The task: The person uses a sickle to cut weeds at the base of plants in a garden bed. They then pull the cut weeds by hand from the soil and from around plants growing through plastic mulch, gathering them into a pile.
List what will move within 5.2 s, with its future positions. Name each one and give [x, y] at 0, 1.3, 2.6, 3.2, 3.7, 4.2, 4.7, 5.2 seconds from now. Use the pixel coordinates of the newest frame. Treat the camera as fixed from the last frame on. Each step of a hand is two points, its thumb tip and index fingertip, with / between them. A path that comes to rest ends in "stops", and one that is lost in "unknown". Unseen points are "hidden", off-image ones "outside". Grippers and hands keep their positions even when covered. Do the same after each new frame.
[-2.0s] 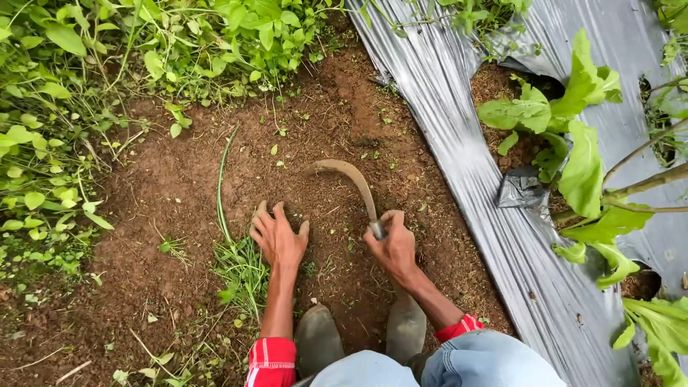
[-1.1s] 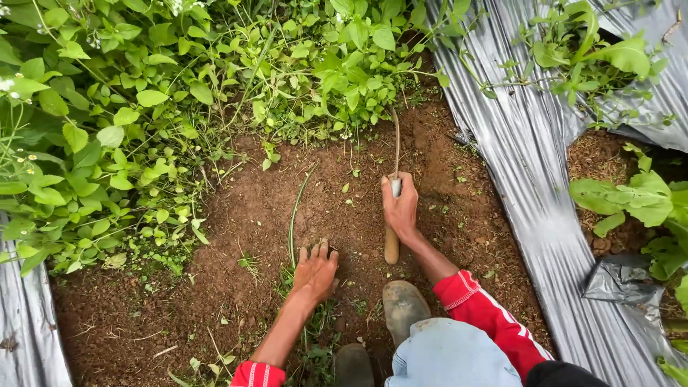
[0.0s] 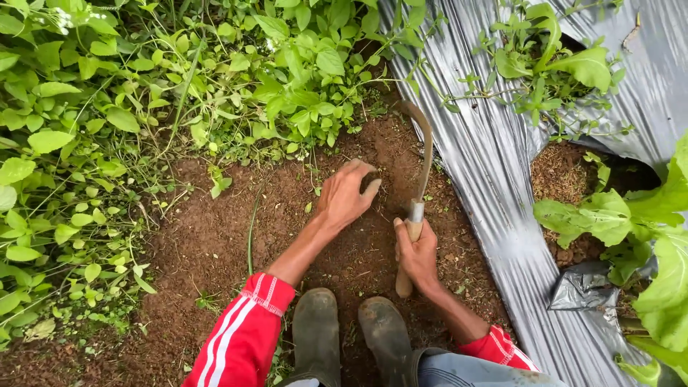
sickle with wooden handle: [417, 204] [440, 201] [401, 202] [413, 199] [392, 190] [405, 199] [403, 184] [390, 207]
left hand: [378, 185]/[374, 171] [396, 114]/[400, 109] [341, 179]/[340, 173] [335, 185]/[331, 178] [333, 185]/[330, 182] stops
right hand: [397, 222]/[400, 229] [419, 219]/[422, 226] [385, 227]/[384, 232] [386, 217]/[387, 223] [377, 211]/[376, 219] [385, 216]/[383, 221] [380, 207]/[379, 215] [371, 224]/[372, 231]

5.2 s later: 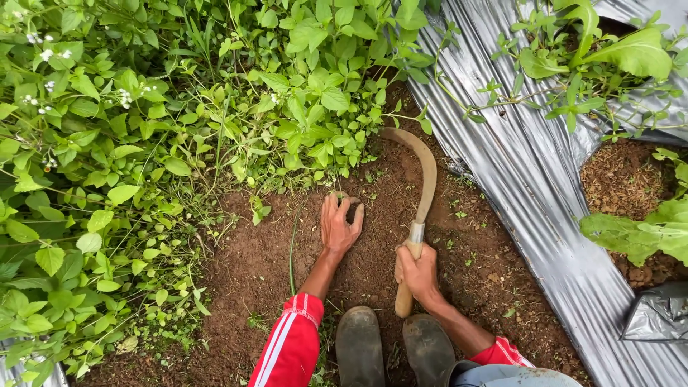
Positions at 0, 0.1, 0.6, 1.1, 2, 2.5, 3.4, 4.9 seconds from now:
sickle with wooden handle: [418, 225] [431, 212] [416, 186] [407, 210] [419, 179] [399, 201] [427, 180] [416, 170]
long leafy weed stem: hidden hidden hidden hidden [387, 127] [395, 162] [378, 197] [378, 197]
right hand: [399, 244]/[400, 250] [405, 233]/[405, 240] [398, 215]/[398, 222] [393, 232]/[391, 237] [397, 206]/[395, 210] [388, 215]/[387, 219] [402, 216]/[401, 220] [392, 208]/[394, 213]

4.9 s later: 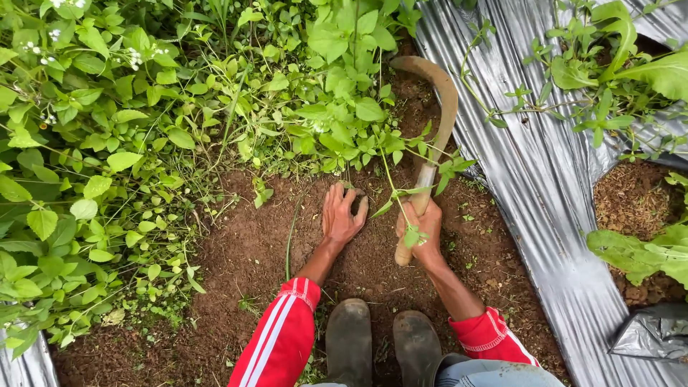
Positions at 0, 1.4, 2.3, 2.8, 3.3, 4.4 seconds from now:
sickle with wooden handle: [429, 168] [427, 207] [430, 223] [448, 208] [448, 188] [438, 199]
long leafy weed stem: [398, 191] [400, 228] [352, 242] [352, 254] [323, 265] [316, 267]
left hand: [364, 197]/[358, 199] [371, 184]/[373, 178] [345, 170]/[353, 166] [354, 183]/[351, 170] [332, 171]/[341, 170] [316, 174]/[330, 171]
right hand: [400, 205]/[402, 209] [414, 246]/[414, 250] [423, 261]/[425, 266] [426, 248]/[425, 249] [427, 235]/[425, 236] [424, 245]/[423, 244]

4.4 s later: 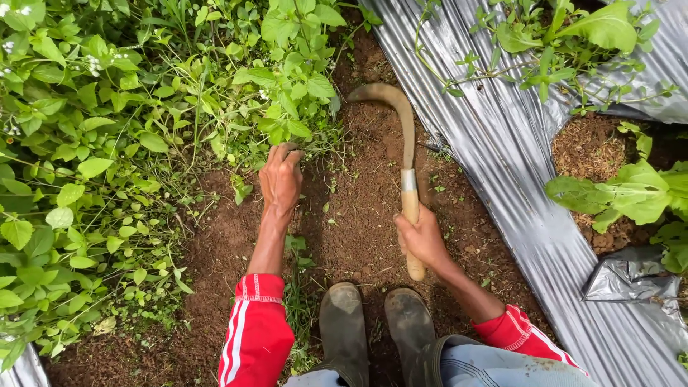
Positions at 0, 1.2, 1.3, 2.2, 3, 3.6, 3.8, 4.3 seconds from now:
sickle with wooden handle: [409, 173] [398, 200] [411, 197] [415, 170] [402, 162] [382, 192] [388, 169] [386, 190]
long leafy weed stem: [296, 249] [268, 250] [262, 255] [248, 266] stops
bunch of cut small weeds: [320, 145] [300, 159] [297, 166] [325, 190] stops
left hand: [290, 162]/[304, 157] [268, 178]/[281, 173] [271, 188]/[283, 184] [295, 224]/[313, 209] [303, 237]/[311, 205] [297, 241]/[319, 207] [299, 242]/[321, 211] [299, 241]/[322, 212]
right hand: [400, 219]/[399, 219] [394, 240]/[394, 241] [398, 237]/[400, 239] [394, 218]/[395, 218] [382, 211]/[383, 212] [378, 234]/[380, 234] [376, 213]/[377, 213] [379, 229]/[379, 229]

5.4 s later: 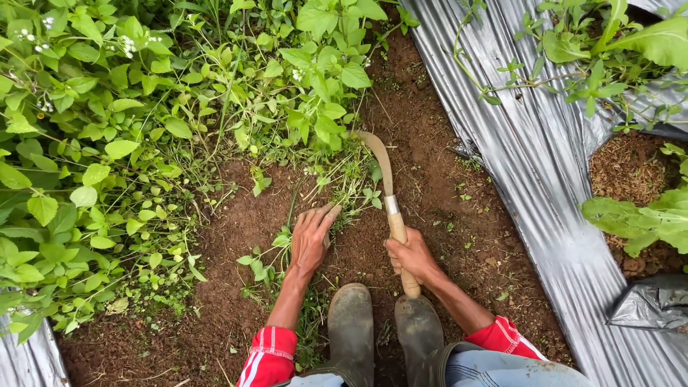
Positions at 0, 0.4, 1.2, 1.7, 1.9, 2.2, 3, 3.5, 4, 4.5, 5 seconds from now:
sickle with wooden handle: [390, 199] [382, 212] [447, 196] [417, 216] [431, 190] [418, 202] [422, 194] [400, 206] [407, 195] [389, 195] [394, 212]
long leafy weed stem: [268, 256] [268, 256] [274, 250] [266, 257] [252, 274] stops
bunch of cut small weeds: [349, 185] [352, 187] [357, 177] [352, 197] [350, 206] [348, 204] [336, 198] [332, 202] [336, 205] [334, 208] [334, 211]
left hand: [323, 223]/[340, 210] [346, 201]/[370, 183] [333, 171]/[342, 169] [331, 190]/[340, 188] [330, 201]/[339, 198] [325, 204]/[336, 195] [316, 212]/[319, 196] [316, 217]/[318, 201] [320, 223]/[323, 206] [324, 228]/[327, 211] [322, 231]/[327, 213]
right hand: [389, 239]/[391, 240] [383, 253]/[383, 252] [434, 230]/[426, 247] [424, 241]/[420, 261] [424, 224]/[416, 244] [416, 232]/[411, 251] [412, 228]/[406, 244] [403, 230]/[398, 248] [401, 223]/[395, 241] [393, 221]/[388, 239] [397, 233]/[395, 253]

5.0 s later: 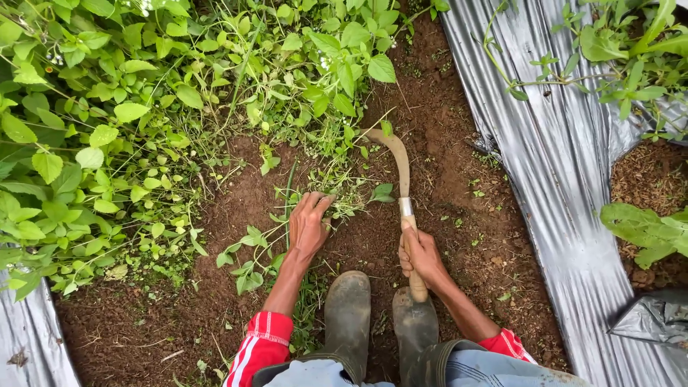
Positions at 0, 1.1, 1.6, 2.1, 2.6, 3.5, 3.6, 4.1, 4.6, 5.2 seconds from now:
sickle with wooden handle: [405, 201] [425, 213] [430, 208] [452, 170] [421, 179] [396, 210] [412, 190] [388, 192] [390, 199] [394, 179]
long leafy weed stem: [247, 256] [268, 224] [242, 241] [249, 253] stops
bunch of cut small weeds: [343, 195] [372, 174] [338, 188] [355, 205] [358, 206] [354, 194] [356, 195] [351, 192] [344, 195] [343, 193]
left hand: [329, 214]/[336, 197] [362, 185]/[370, 134] [312, 194]/[324, 179] [341, 221]/[347, 178] [339, 226]/[348, 181] [333, 207]/[348, 190] [332, 204]/[348, 187] [327, 207]/[340, 184] [322, 214]/[333, 188] [322, 208]/[332, 177]
right hand: [406, 222]/[403, 242] [426, 236]/[418, 254] [427, 232]/[420, 251] [434, 200]/[423, 216] [419, 199]/[411, 219] [402, 232]/[397, 252] [405, 217]/[397, 234] [394, 216]/[390, 236] [394, 221]/[391, 242] [396, 204]/[391, 225]

